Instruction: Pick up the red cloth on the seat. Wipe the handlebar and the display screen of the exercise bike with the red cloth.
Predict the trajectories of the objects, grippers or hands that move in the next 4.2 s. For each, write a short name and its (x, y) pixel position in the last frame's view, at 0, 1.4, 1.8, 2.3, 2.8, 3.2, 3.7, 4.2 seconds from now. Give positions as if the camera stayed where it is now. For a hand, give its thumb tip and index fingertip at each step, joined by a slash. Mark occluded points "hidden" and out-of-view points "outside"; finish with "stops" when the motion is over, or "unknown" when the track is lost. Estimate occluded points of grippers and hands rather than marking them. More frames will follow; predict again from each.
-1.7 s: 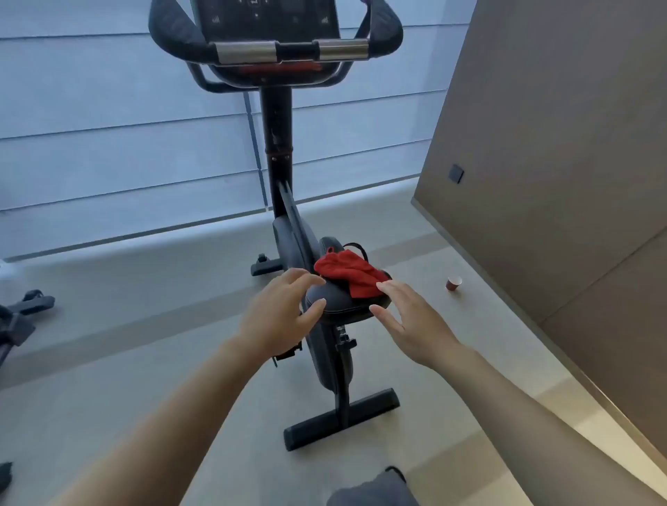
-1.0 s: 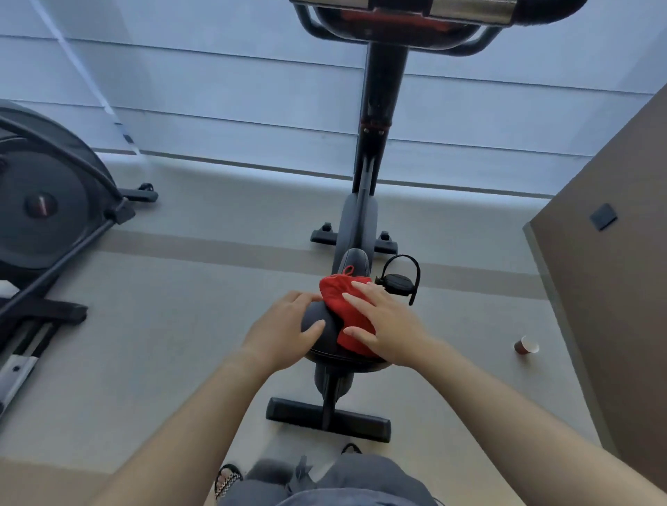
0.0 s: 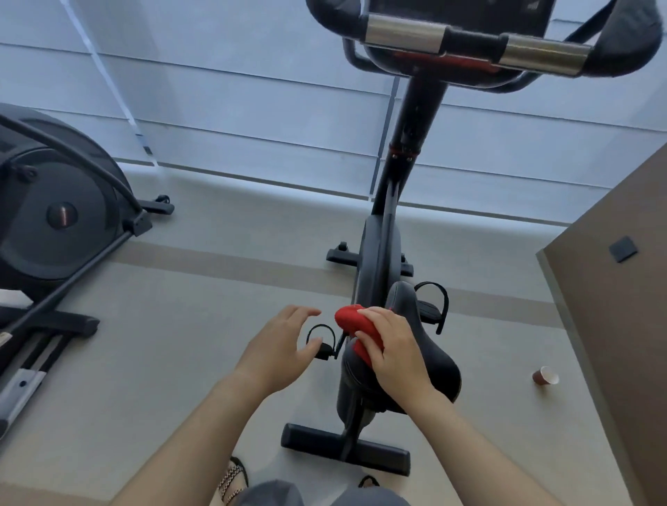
red cloth: (355, 326) (210, 78) (253, 43) outside outside outside outside outside
left hand: (321, 331)/(322, 305) (181, 76)/(188, 58) (228, 38)/(236, 23) outside outside outside outside outside
right hand: (359, 332)/(358, 312) (221, 79)/(216, 71) (262, 44)/(261, 39) (291, 6)/(299, 3) outside outside outside outside

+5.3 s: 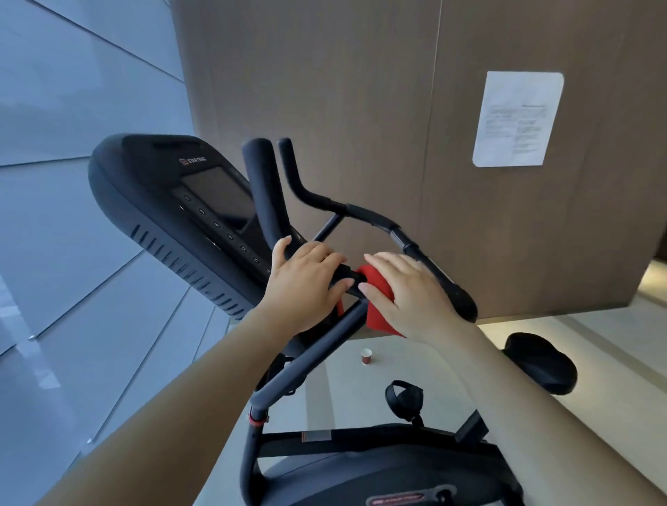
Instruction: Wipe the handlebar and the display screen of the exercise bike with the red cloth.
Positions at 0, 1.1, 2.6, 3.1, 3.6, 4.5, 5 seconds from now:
red cloth: (377, 298) (393, 298) (408, 297) (352, 256) (311, 260) (286, 265) (283, 229)
left hand: (350, 275)/(342, 260) (352, 273)/(339, 268) (355, 272)/(340, 267) (302, 265)/(299, 241) (232, 262)/(243, 232) (227, 257)/(232, 243) (219, 249)/(228, 231)
right hand: (364, 280)/(367, 254) (392, 287)/(381, 267) (406, 299)/(399, 274) (358, 237)/(361, 225) (309, 236)/(324, 227) (275, 243)/(305, 223) (282, 202)/(302, 184)

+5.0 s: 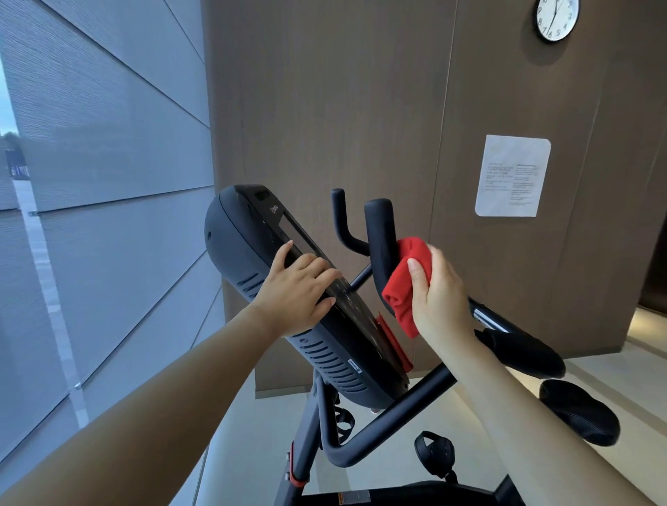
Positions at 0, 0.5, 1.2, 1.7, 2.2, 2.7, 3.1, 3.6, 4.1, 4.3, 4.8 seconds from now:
red cloth: (404, 282) (375, 252) (371, 278) (378, 290) (373, 235) (361, 242) (361, 241) (374, 256) (380, 276) (392, 309) (402, 324)
left hand: (333, 298)/(330, 280) (324, 276)/(316, 263) (327, 275)/(321, 262) (329, 277)/(316, 281) (330, 279)/(316, 283) stops
right hand: (413, 258)/(419, 240) (364, 251)/(398, 207) (365, 256)/(399, 216) (372, 272)/(400, 242) (370, 207)/(385, 175) (350, 219)/(355, 200) (357, 209)/(368, 179) (370, 236)/(393, 192) (378, 248)/(400, 212) (391, 285)/(403, 248) (394, 304)/(405, 266)

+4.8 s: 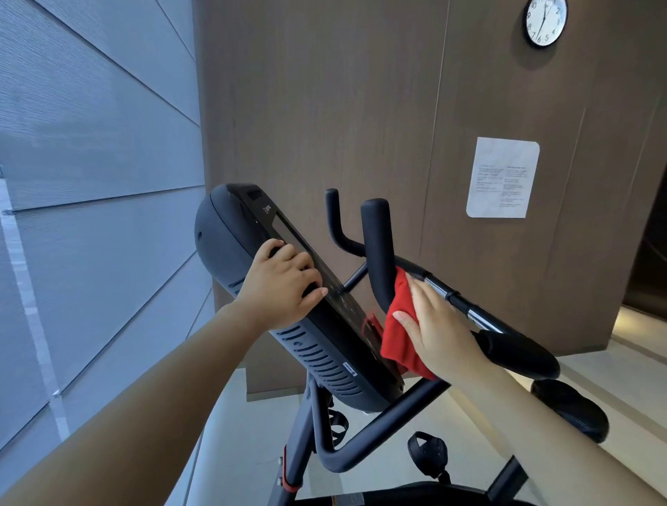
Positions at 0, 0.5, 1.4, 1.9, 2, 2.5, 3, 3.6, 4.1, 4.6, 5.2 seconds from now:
red cloth: (399, 327) (434, 343) (476, 354) (492, 306) (481, 303) (456, 332) (361, 301) (382, 248) (388, 274) (415, 325) (452, 306)
left hand: (326, 285)/(311, 288) (346, 312)/(344, 313) (503, 334)/(456, 304) (498, 271)/(479, 265) (490, 268)/(470, 259) (464, 301)/(434, 273) (365, 265)/(346, 251) (394, 235)/(369, 196) (391, 248)/(371, 222) (419, 309)/(385, 281) (461, 308)/(447, 283)
right hand: (391, 306)/(401, 267) (427, 320)/(417, 290) (526, 337)/(487, 308) (531, 327)/(493, 299) (525, 324)/(491, 298) (510, 326)/(476, 301) (476, 310)/(430, 286) (449, 308)/(421, 282) (472, 323)/(439, 301) (500, 342)/(454, 321) (531, 337)/(485, 321)

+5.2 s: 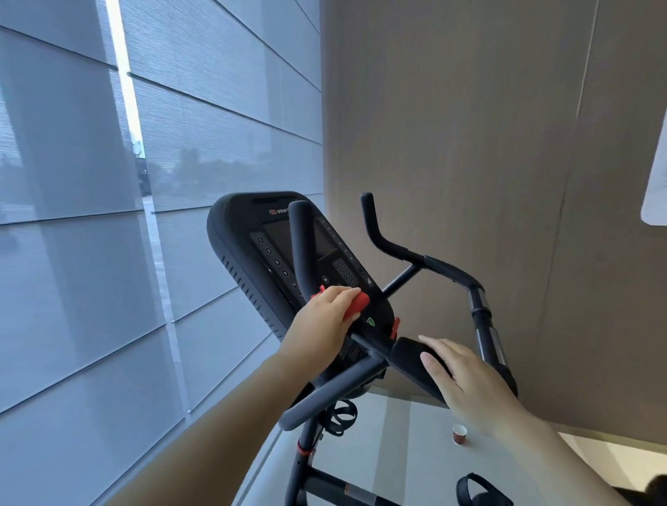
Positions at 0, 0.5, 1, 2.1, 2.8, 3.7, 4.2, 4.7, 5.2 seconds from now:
red cloth: (354, 303) (299, 301) (290, 252) (274, 240) (286, 258) (309, 309) (405, 342) (414, 340) (381, 337)
left hand: (357, 305)/(360, 281) (297, 276)/(304, 258) (284, 215)/(291, 207) (275, 238)/(263, 213) (285, 255)/(288, 222) (306, 311)/(305, 262) (403, 355)/(420, 322) (407, 331)/(415, 316) (365, 316)/(384, 300)
right hand: (426, 352)/(415, 330) (362, 321)/(357, 299) (360, 318)/(362, 300) (357, 321)/(362, 307) (357, 323)/(361, 305) (402, 309)/(389, 298) (477, 333)/(458, 320) (465, 322)/(452, 311) (388, 328)/(392, 308)

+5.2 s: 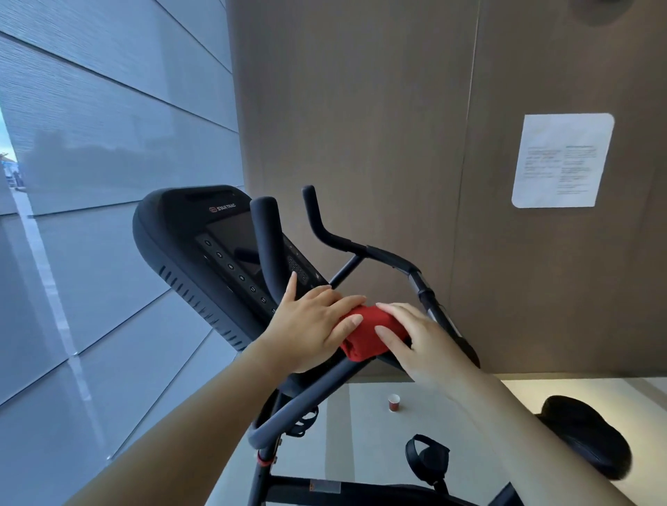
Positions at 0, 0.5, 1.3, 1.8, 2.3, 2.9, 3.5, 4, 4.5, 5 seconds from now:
red cloth: (370, 332) (368, 332) (384, 345) (403, 355) (448, 368) (447, 362) (394, 337) (411, 344) (449, 338) (453, 344)
left hand: (358, 314)/(365, 294) (335, 307)/(330, 314) (335, 312)/(330, 312) (338, 312)/(332, 310) (386, 328)/(368, 330) (384, 328)/(365, 324) (372, 334)/(354, 306) (381, 343)/(356, 311) (428, 341)/(375, 318) (417, 338)/(376, 321)
right hand: (377, 322)/(373, 302) (377, 302)/(369, 292) (363, 340)/(374, 320) (393, 361)/(390, 325) (447, 372)/(426, 336) (447, 365)/(425, 338) (392, 323)/(380, 316) (406, 334)/(384, 319) (448, 329)/(429, 324) (461, 339)/(430, 331)

